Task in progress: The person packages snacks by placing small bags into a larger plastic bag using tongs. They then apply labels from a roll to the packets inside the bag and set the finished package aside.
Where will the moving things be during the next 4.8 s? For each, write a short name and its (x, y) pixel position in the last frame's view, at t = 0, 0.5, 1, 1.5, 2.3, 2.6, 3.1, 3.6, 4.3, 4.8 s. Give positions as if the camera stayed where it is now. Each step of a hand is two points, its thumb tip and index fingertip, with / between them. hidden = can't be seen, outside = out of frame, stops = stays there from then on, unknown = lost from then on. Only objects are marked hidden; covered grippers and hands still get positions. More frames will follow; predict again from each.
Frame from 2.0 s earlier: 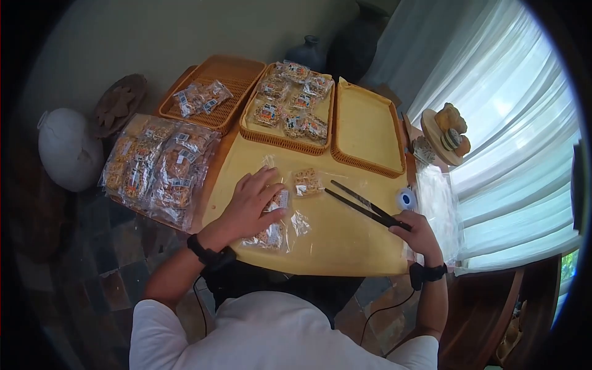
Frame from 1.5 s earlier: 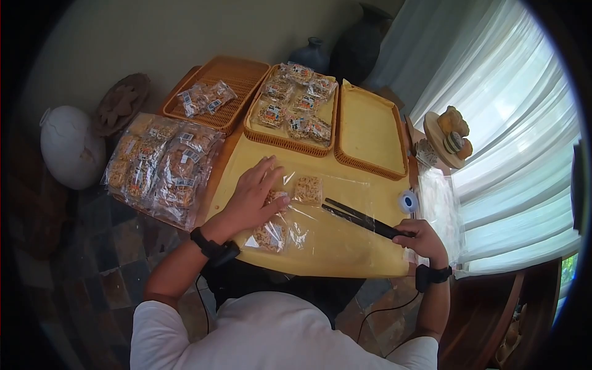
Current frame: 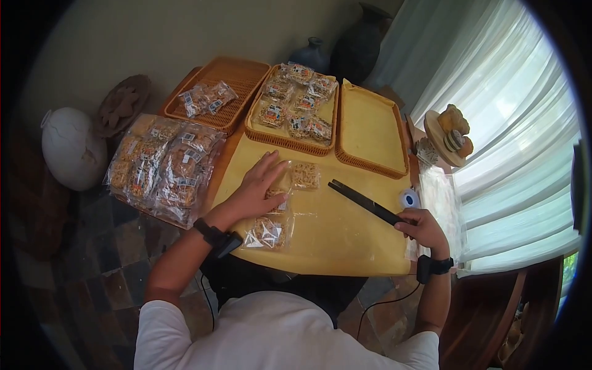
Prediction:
black tongs: (370, 204) (343, 196) (348, 208) (407, 213) (335, 135) (338, 126) (354, 138) (381, 195) (387, 233) (360, 219)
large clear plastic bag: (309, 211) (308, 210) (308, 209) (298, 201) (282, 195) (277, 194) (285, 196) (312, 196) (316, 201) (313, 202)
small snack packet, plain side: (304, 176) (289, 173) (268, 163) stops
small labeled snack packet: (319, 129) (319, 129) (319, 129) (319, 129) (315, 115) (318, 110) (325, 112) (354, 149) (340, 221) (324, 220)
left hand: (284, 198)/(286, 164) (287, 201)/(283, 159) (284, 217)/(276, 172) (273, 245)/(275, 198) (265, 245)/(263, 195) (262, 245)/(260, 196) (266, 245)/(264, 196) (272, 244)/(272, 196) (278, 243)/(269, 193) (276, 241)/(269, 193)
right hand: (394, 229)/(395, 227) (367, 218)/(369, 208) (374, 231)/(375, 218) (427, 237)/(426, 235) (356, 164)/(357, 151) (357, 150)/(361, 146) (366, 154)/(365, 162) (391, 223)/(384, 228) (400, 261)/(404, 254) (384, 243)/(386, 231)

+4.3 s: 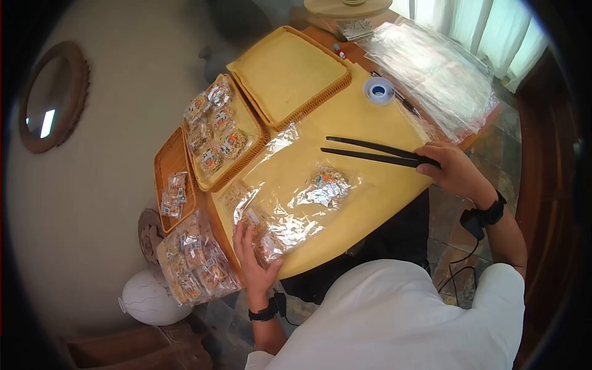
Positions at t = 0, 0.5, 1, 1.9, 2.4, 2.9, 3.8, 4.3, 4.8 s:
black tongs: (379, 153) (337, 169) (307, 175) (301, 186) (309, 180) (311, 175) (255, 114) (241, 117) (307, 123)
large clear plastic bag: (289, 192) (287, 195) (283, 200) (277, 206) (267, 211) (270, 211) (268, 211) (262, 214) (260, 219)
small labeled snack packet: (327, 185) (311, 199) (297, 213) (288, 227) stops
small labeled snack packet: (222, 121) (222, 121) (222, 121) (222, 121) (222, 121) (222, 121) (222, 121) (220, 120) (257, 113)
left hand: (285, 257)/(248, 226) (285, 255)/(249, 226) (289, 257)/(252, 226) (295, 258)/(254, 223) (300, 260)/(263, 227) (318, 250)/(287, 217) (309, 246)/(280, 220) (306, 252)/(279, 226) (301, 260)/(283, 233)
right hand: (420, 170)/(419, 156) (382, 169)/(375, 153) (345, 161)/(334, 150) (340, 166)/(326, 156) (345, 164)/(329, 154) (345, 163)/(331, 153) (272, 106)/(292, 110) (252, 114)/(260, 117) (339, 131)/(345, 138)

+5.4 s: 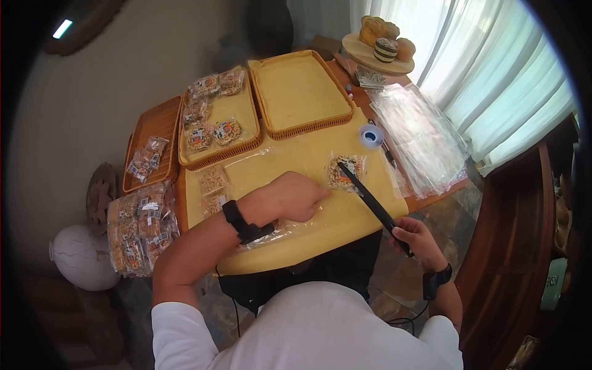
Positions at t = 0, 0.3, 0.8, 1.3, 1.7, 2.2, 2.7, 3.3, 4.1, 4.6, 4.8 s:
black tongs: (375, 206) (363, 201) (329, 189) (319, 186) (320, 183) (310, 182) (295, 185) (316, 182) (340, 168) (332, 152) (309, 164)
large clear plastic bag: (266, 192) (261, 189) (243, 200) (238, 200) (241, 202) (243, 201) (242, 200) (258, 198) (264, 200) stops
small labeled snack packet: (346, 172) (328, 173) (256, 176) (256, 177) (248, 178) (245, 171) (240, 173) (260, 178) (289, 170) (287, 171) (274, 187)
left hand: (313, 206)/(317, 198) (313, 202)/(312, 197) (307, 221)/(310, 209) (226, 250)/(213, 237) (229, 250)/(216, 236) (231, 251)/(218, 236) (230, 251)/(217, 237) (234, 251)/(218, 233) (250, 251)/(238, 219) unknown
right hand: (394, 228)/(391, 231) (387, 220)/(387, 226) (360, 196)/(363, 203) (353, 193)/(354, 193) (351, 189)/(350, 191) (341, 189)/(342, 191) (321, 199)/(325, 205) (339, 178)/(345, 183) (372, 164)/(375, 165) (366, 158)/(366, 151) (341, 167)/(338, 154)

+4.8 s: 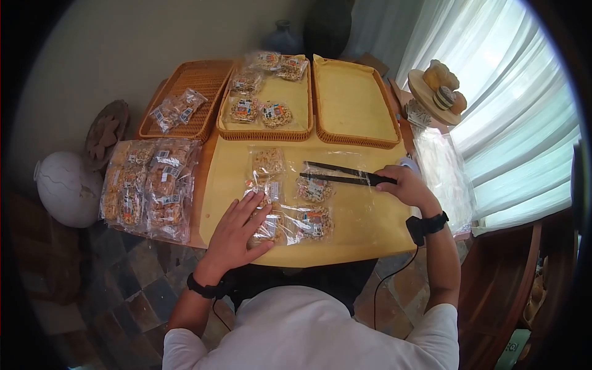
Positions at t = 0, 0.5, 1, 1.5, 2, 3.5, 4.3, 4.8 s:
black tongs: (350, 176) (353, 176) (344, 175) (342, 169) (369, 192) (358, 118) (310, 120) (409, 184)
small labeled snack packet: (314, 187) (310, 186) (312, 186) (309, 185) (303, 187) stops
small labeled snack packet: (276, 114) (276, 114) (276, 114) (276, 114) (276, 114) (276, 114) (274, 110) (378, 153)
right hand: (379, 188)/(379, 176) (383, 195)/(383, 184) (376, 192)/(377, 178) (374, 184)/(372, 170) (395, 212)/(396, 201) (391, 131)/(397, 140) (328, 125)/(336, 132) (427, 204)/(425, 210)

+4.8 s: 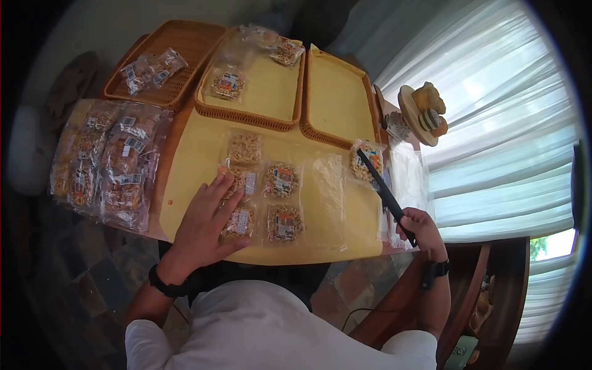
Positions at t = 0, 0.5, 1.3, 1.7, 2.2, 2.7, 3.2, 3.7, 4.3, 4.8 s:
black tongs: (386, 195) (368, 231) (351, 204) (350, 183) (340, 224) (343, 194) (333, 210) (346, 210) (339, 206) (342, 230)
large clear plastic bag: (283, 190) (286, 192) (287, 194) (284, 195) (284, 195) (283, 195) (288, 197) (286, 195) (284, 191) (285, 202)
small labeled snack packet: (285, 224) (285, 224) (285, 224) (285, 224) (285, 224) (285, 224) (285, 224) (285, 224) (285, 224) (277, 235)
small labeled snack packet: (366, 162) (351, 205) (314, 195) (303, 191) (296, 185) (295, 165) (301, 167) (302, 163) (302, 163) (300, 180)
left hand: (249, 242)/(240, 189) (247, 238)/(237, 188) (242, 239)/(232, 191) (241, 239)/(231, 190) (241, 237)/(233, 189) (240, 237)/(233, 190) (273, 217)/(279, 189) (271, 216)/(281, 186) (275, 211)/(280, 178) (261, 234)/(272, 199)
right hand: (401, 217)/(397, 222) (384, 246)/(382, 251) (372, 212)/(371, 215) (384, 197)/(383, 196) (363, 243)/(360, 246) (366, 215)/(365, 216) (358, 234)/(362, 222) (367, 233)/(373, 221) (360, 230)/(365, 220) (367, 249)/(370, 237)

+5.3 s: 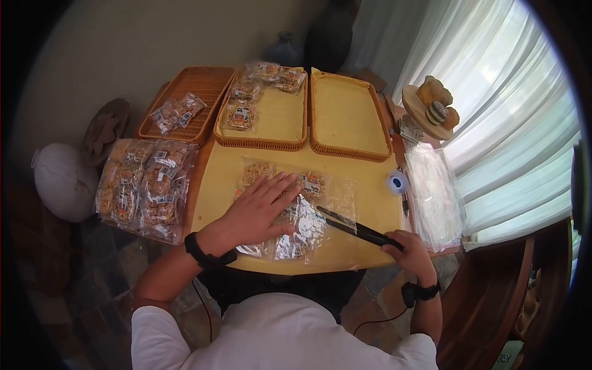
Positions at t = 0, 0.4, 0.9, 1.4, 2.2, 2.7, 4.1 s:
black tongs: (359, 229) (363, 215) (346, 206) (349, 207) (344, 201) (349, 199) (351, 203)
small labeled snack packet: (310, 185) (309, 185) (290, 180) stops
left hand: (293, 228)/(297, 187) (289, 250)/(298, 213) (300, 265)/(320, 247) (288, 231)/(303, 208) (286, 223)/(295, 191) (286, 224)/(289, 181) unknown
right hand: (383, 247)/(388, 238) (384, 229)/(383, 236) (368, 220)/(368, 225) (374, 223)/(373, 227) (370, 212)/(372, 200) (377, 215)/(380, 202) (379, 220)/(382, 207)

